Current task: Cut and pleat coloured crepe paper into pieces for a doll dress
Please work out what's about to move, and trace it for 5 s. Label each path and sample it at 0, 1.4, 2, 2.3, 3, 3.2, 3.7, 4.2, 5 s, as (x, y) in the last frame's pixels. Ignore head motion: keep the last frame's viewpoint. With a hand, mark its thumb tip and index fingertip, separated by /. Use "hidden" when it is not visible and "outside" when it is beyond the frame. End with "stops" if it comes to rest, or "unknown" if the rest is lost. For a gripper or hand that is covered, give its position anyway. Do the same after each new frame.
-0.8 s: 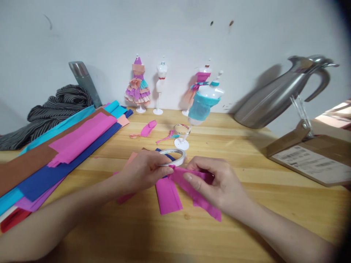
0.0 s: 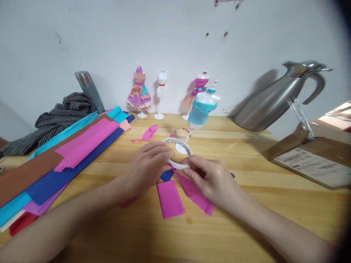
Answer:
white tape roll: (177, 153) (181, 148) (181, 149) (179, 152) (179, 154) (177, 157) (173, 168) (171, 166) (170, 160)
magenta crepe paper strip: (195, 192) (190, 188) (191, 190) (189, 188) (189, 187) (185, 187) (182, 194) (184, 192) (190, 191)
left hand: (168, 163)/(175, 158) (170, 165)/(171, 165) (172, 170)/(172, 180) (168, 165)/(168, 174) (164, 165)/(165, 173) (165, 167)/(163, 172) (167, 177)/(155, 169) (163, 169)/(151, 164) (173, 173)/(165, 181)
right hand: (187, 168)/(183, 170) (187, 167)/(184, 167) (188, 165)/(184, 166) (187, 168)/(184, 170) (185, 170)/(185, 173) (186, 170)/(186, 176) (181, 181)/(186, 189) (179, 176)/(187, 183) (181, 172)/(179, 172)

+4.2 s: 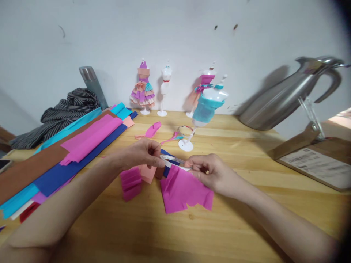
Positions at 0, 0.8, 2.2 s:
magenta crepe paper strip: (188, 188) (194, 187) (186, 176)
left hand: (167, 165)/(155, 160) (177, 169)/(169, 177) unknown
right hand: (183, 172)/(191, 179) (185, 169)/(183, 169) (187, 169)/(192, 173)

